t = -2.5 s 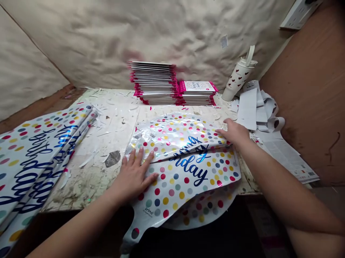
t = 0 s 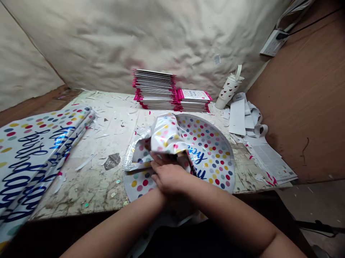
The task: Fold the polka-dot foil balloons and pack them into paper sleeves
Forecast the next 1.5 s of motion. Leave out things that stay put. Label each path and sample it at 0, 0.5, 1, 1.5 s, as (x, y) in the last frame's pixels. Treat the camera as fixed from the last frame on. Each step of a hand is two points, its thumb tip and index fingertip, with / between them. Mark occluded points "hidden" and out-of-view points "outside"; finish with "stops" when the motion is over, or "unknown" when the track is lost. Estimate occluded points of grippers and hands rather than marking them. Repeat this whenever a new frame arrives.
polka-dot happy birthday foil balloon: (164, 154) (162, 163) (168, 172) (176, 171)
right hand: (154, 174)/(150, 156) (153, 185)/(143, 172) (177, 160)/(176, 151) (167, 164)/(163, 158)

